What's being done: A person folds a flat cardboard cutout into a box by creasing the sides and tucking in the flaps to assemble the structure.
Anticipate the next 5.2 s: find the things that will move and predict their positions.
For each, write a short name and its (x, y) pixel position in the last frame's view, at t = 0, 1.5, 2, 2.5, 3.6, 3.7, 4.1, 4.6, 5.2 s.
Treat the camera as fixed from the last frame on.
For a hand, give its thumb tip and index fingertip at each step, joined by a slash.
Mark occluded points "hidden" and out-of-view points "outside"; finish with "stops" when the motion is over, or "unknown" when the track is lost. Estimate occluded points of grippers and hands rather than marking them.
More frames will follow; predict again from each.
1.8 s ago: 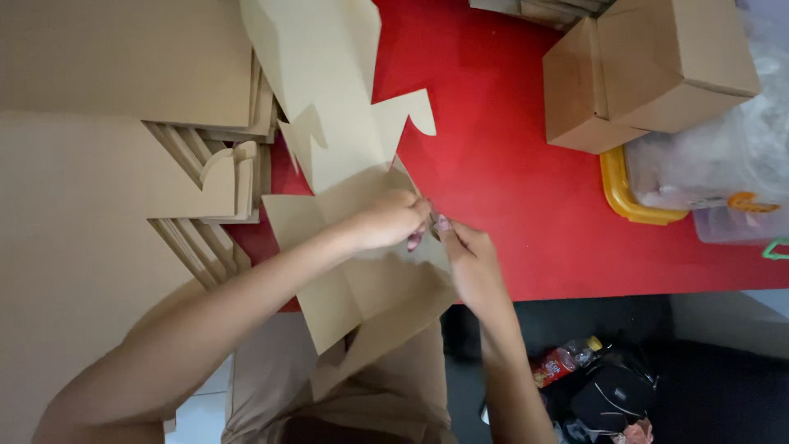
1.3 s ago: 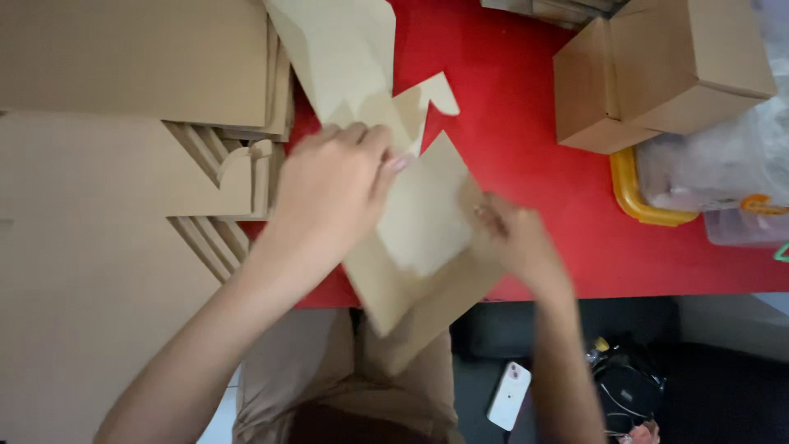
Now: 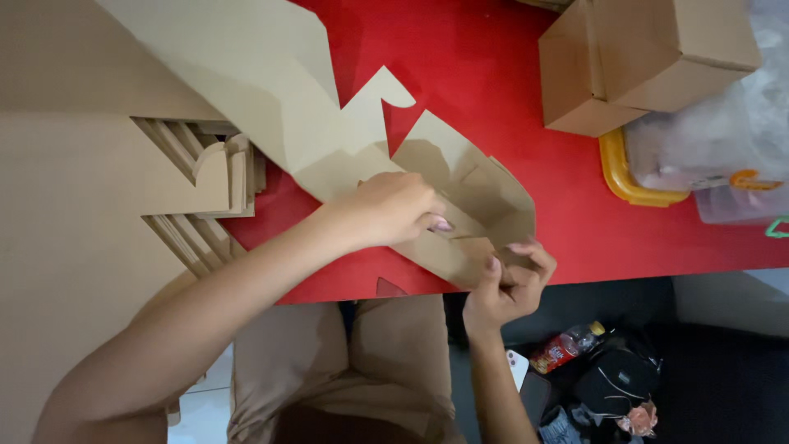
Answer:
brown cardboard cutout box: (388, 166) (385, 161) (391, 155) (393, 148) (373, 166) (377, 179) (416, 174) (388, 147) (443, 166)
left hand: (438, 224)/(431, 231) (364, 171)/(359, 167) (335, 160)/(324, 166) (380, 170)/(371, 175) (398, 259)/(383, 225) (388, 288)/(368, 253) (382, 212)/(362, 188) (425, 247)/(382, 216) (395, 223)/(395, 231)
right hand: (492, 250)/(497, 274) (474, 237)/(477, 241) (455, 216)/(462, 214) (441, 205)/(442, 214) (420, 247)/(396, 237) (441, 214)/(439, 212) (457, 168)/(464, 165) (454, 207)/(436, 190) (452, 242)/(448, 248)

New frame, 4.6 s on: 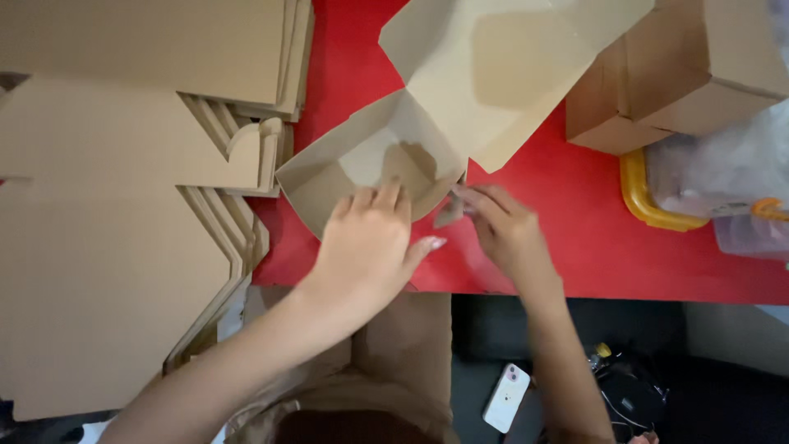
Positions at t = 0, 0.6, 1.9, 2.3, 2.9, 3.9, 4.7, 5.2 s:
brown cardboard cutout box: (413, 142) (464, 167) (475, 180) (470, 167) (477, 170) (454, 164) (454, 161) (443, 177)
left hand: (440, 243)/(401, 209) (412, 218)/(411, 227) (425, 236)/(441, 227) (442, 226)/(429, 220) (474, 237)/(434, 246) (413, 208)/(420, 222) (403, 119)/(410, 70) (419, 226)/(400, 134)
right hand: (472, 207)/(456, 188) (467, 242)/(462, 247) (495, 242)/(498, 248) (457, 232)/(461, 225) (528, 223)/(649, 185) (455, 225)/(489, 66) (473, 220)/(496, 72) (449, 243)/(437, 116)

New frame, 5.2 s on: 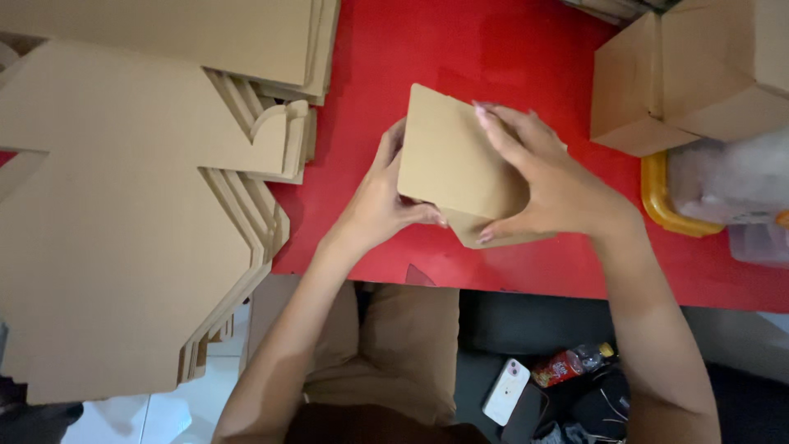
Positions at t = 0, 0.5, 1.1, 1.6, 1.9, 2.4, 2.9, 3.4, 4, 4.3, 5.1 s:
brown cardboard cutout box: (475, 173) (477, 169) (477, 171) (475, 176) (471, 176) (470, 175) (481, 170) (483, 161) (493, 158) (494, 155) (498, 137)
left hand: (449, 223)/(431, 126) (432, 170)/(444, 117) (430, 170)/(434, 120) (429, 190)/(431, 144) (429, 204)/(451, 129) (437, 208)/(458, 125) (455, 186)/(472, 111) (461, 158)/(470, 84) (485, 163)/(447, 96) (477, 141)/(446, 113) (442, 157)/(455, 115)
right hand: (475, 241)/(473, 109) (483, 226)/(473, 112) (475, 216)/(468, 119) (474, 219)/(453, 135) (472, 223)/(453, 138) (474, 218)/(452, 134) (480, 225)/(485, 138) (488, 205)/(502, 135) (499, 201)/(525, 115) (500, 194)/(555, 100) (501, 194)/(552, 72)

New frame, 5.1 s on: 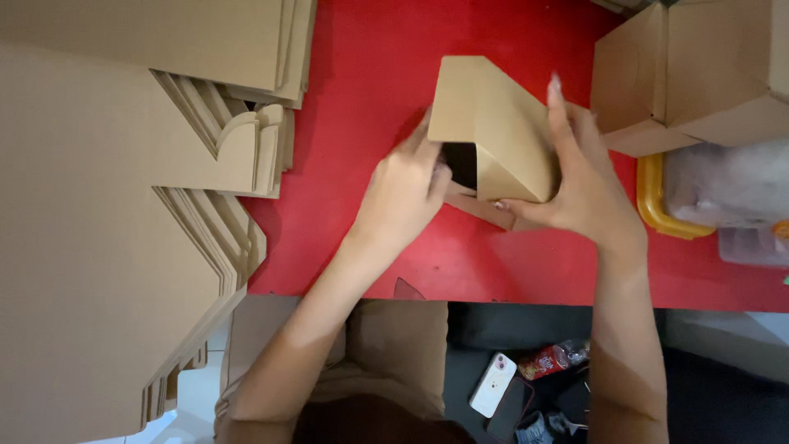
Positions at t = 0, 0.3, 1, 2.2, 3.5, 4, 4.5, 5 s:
brown cardboard cutout box: (493, 148) (486, 143) (460, 208) (470, 226) (508, 273) (505, 260) stops
left hand: (432, 168)/(447, 123) (443, 217)/(453, 209) (373, 213)/(376, 168) (483, 154)/(479, 169) (530, 330)/(499, 202) (509, 345)/(533, 215) (507, 344)/(526, 231) (496, 348)/(523, 234)
right hand: (495, 209)/(554, 80) (494, 204)/(559, 88) (442, 272)/(492, 238) (470, 286)/(479, 252) (513, 304)/(556, 181) (537, 275)/(576, 187) (555, 271)/(599, 161) (554, 274)/(612, 164)

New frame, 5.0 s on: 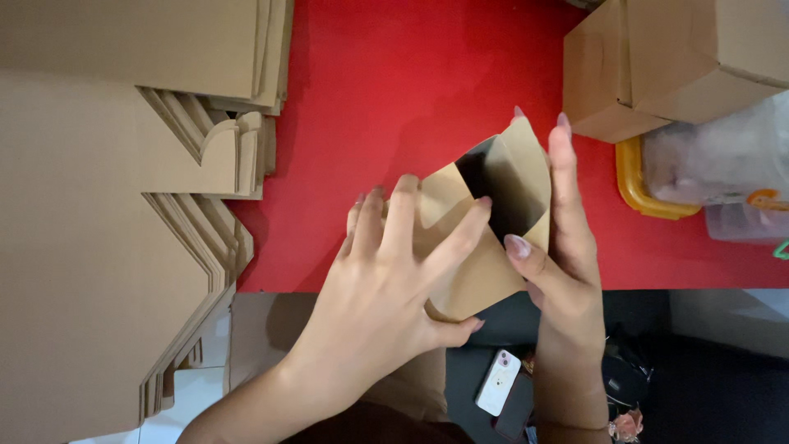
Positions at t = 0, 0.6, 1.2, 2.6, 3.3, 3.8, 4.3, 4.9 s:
brown cardboard cutout box: (469, 228) (460, 232) (472, 237) (461, 142) (458, 132) (458, 126) (578, 51) (606, 20)
left hand: (474, 323)/(480, 204) (466, 325)/(483, 207) (470, 321)/(493, 213) (431, 271)/(356, 187) (429, 169)/(418, 102) (441, 99)/(401, 70) (540, 33)/(507, 10) (540, 40)/(510, 26)
right hand: (511, 238)/(557, 132) (498, 231)/(469, 203) (483, 172)/(501, 172) (422, 210)/(410, 137) (537, 138)/(540, 103) (502, 111)/(496, 107) (549, 121)/(580, 83) (524, 99)/(566, 62)

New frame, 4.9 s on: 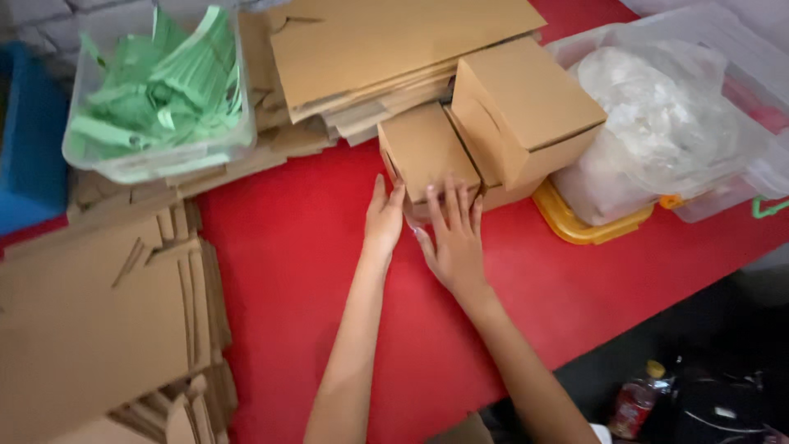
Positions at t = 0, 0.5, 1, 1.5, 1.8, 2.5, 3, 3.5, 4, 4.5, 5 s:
brown cardboard cutout box: (428, 158) (334, 331) stops
flat brown cardboard cutout: (80, 425) (80, 425) (80, 425) (55, 418) outside (352, 334) (398, 394) (394, 407) (427, 411) (430, 408) (468, 379)
left hand: (400, 183)/(381, 175) outside unknown
right hand: (415, 228)/(427, 189) (237, 340)/(216, 285) (149, 373)/(135, 337) (118, 305)/(119, 326) outside/(13, 399) (456, 320)/(439, 253) (470, 331)/(487, 309) (410, 390)/(424, 376) outside outside/(336, 412) (388, 391)/(379, 360)

